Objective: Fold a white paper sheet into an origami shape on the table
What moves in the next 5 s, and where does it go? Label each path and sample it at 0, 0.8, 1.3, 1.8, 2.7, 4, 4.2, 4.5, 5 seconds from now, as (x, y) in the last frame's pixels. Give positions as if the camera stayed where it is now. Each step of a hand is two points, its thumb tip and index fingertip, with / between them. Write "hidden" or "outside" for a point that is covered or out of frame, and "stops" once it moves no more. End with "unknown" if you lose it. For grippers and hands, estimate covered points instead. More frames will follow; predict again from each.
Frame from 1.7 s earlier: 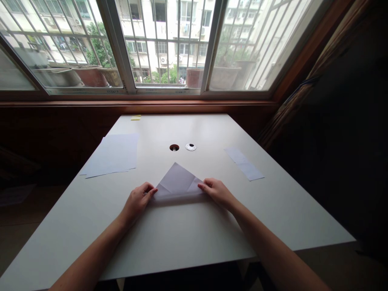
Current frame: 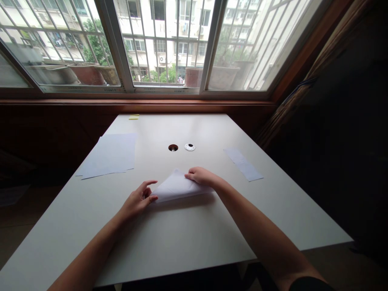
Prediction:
creased white square paper sheet: (178, 188) (179, 194) (176, 198) (177, 193) (175, 186) (179, 191) (182, 190) (185, 192) (186, 194)
left hand: (156, 195)/(156, 182) (146, 195)/(157, 189) (161, 210)/(176, 201) (160, 205)/(171, 201) (156, 190)/(155, 177) (167, 185)/(175, 179) (173, 186)/(177, 178) (178, 192)/(178, 185) (170, 184)/(180, 178)
right hand: (185, 176)/(190, 181) (205, 200)/(190, 190) (199, 200)/(186, 195) (197, 201)/(186, 200) (192, 187)/(192, 176) (191, 191)/(186, 182) (196, 189)/(190, 180) (192, 201)/(184, 191) (196, 206)/(187, 195)

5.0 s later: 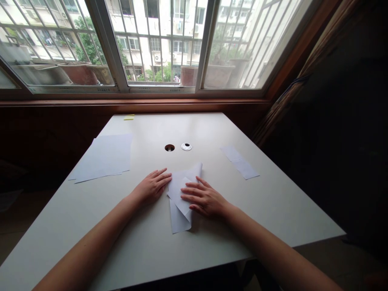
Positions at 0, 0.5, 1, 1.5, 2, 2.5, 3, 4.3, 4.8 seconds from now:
creased white square paper sheet: (181, 196) (183, 197) (181, 199) (182, 200) (178, 193) (177, 190) (176, 190) (185, 184) (179, 190)
left hand: (165, 186)/(174, 180) (161, 196)/(171, 187) (155, 202)/(166, 191) (154, 204)/(168, 198) (153, 201)/(164, 191) (154, 200)/(165, 190) (152, 197)/(162, 187) (165, 214)/(176, 206) (157, 195)/(162, 185)
right hand: (191, 208)/(182, 198) (192, 214)/(181, 197) (186, 207)/(177, 192) (181, 198)/(174, 186) (185, 194)/(176, 182) (183, 193)/(174, 183) (182, 192)/(174, 183) (200, 189)/(198, 182) (199, 183)/(195, 171)

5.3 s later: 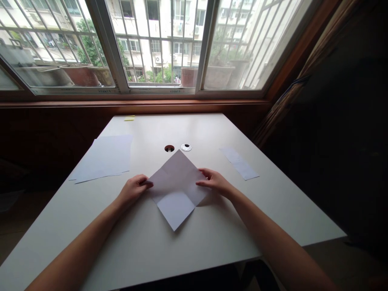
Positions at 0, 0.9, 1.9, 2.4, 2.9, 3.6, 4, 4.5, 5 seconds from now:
creased white square paper sheet: (178, 188) (177, 197) (180, 191) (177, 189) (177, 189) (178, 186) stops
left hand: (152, 183)/(150, 186) (148, 183)/(148, 185) (169, 202)/(183, 191) (173, 194)/(175, 191) (168, 191)/(166, 187) (161, 216)/(172, 208) (159, 214)/(170, 200) (159, 211)/(171, 200) (166, 197)/(171, 196)
right hand: (198, 182)/(195, 174) (194, 186)/(193, 182) (193, 191)/(183, 179) (186, 195)/(174, 179) (181, 192)/(170, 179) (180, 198)/(171, 181) (176, 196)/(169, 181) (172, 198)/(167, 183) (171, 199)/(169, 183)

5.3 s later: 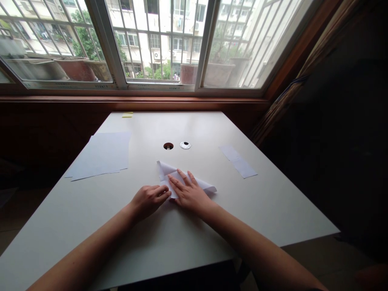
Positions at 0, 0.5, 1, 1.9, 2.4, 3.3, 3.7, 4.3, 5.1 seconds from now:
creased white square paper sheet: (179, 182) (183, 181) (186, 181) (185, 176) (179, 186) (174, 184) (175, 184) (177, 180) (174, 180)
left hand: (165, 195)/(168, 195) (163, 198)/(169, 196) (162, 200)/(173, 196) (164, 202)/(167, 200) (165, 204)/(175, 192) (160, 205)/(163, 191) (153, 217)/(163, 208) (155, 207)/(164, 197) (154, 207)/(164, 196)
right hand: (171, 199)/(168, 181) (180, 200)/(173, 200) (182, 200)/(175, 198) (200, 167)/(200, 165) (192, 183)/(182, 173) (187, 200)/(175, 191) (188, 200)/(176, 191) (189, 197)/(177, 189) (186, 198)/(174, 191)

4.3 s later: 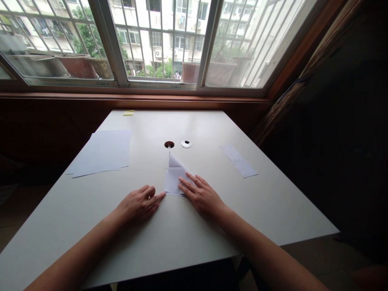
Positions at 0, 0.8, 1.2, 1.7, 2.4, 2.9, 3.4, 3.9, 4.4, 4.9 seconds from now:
right hand: (190, 194)/(179, 186) (187, 196)/(176, 188) (188, 196)/(176, 188) (188, 196)/(175, 188) (187, 197)/(175, 190) (186, 198)/(174, 190) (186, 199)/(174, 190) (178, 203)/(172, 190) (172, 205)/(166, 192) (171, 205)/(165, 193)

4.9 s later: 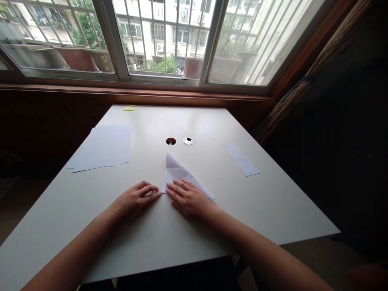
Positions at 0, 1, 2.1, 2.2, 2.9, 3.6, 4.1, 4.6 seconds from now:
right hand: (173, 203)/(167, 190) (165, 193)/(166, 194) (163, 193)/(164, 196) (163, 194)/(164, 196) (165, 197)/(162, 196) (166, 194)/(162, 194) stops

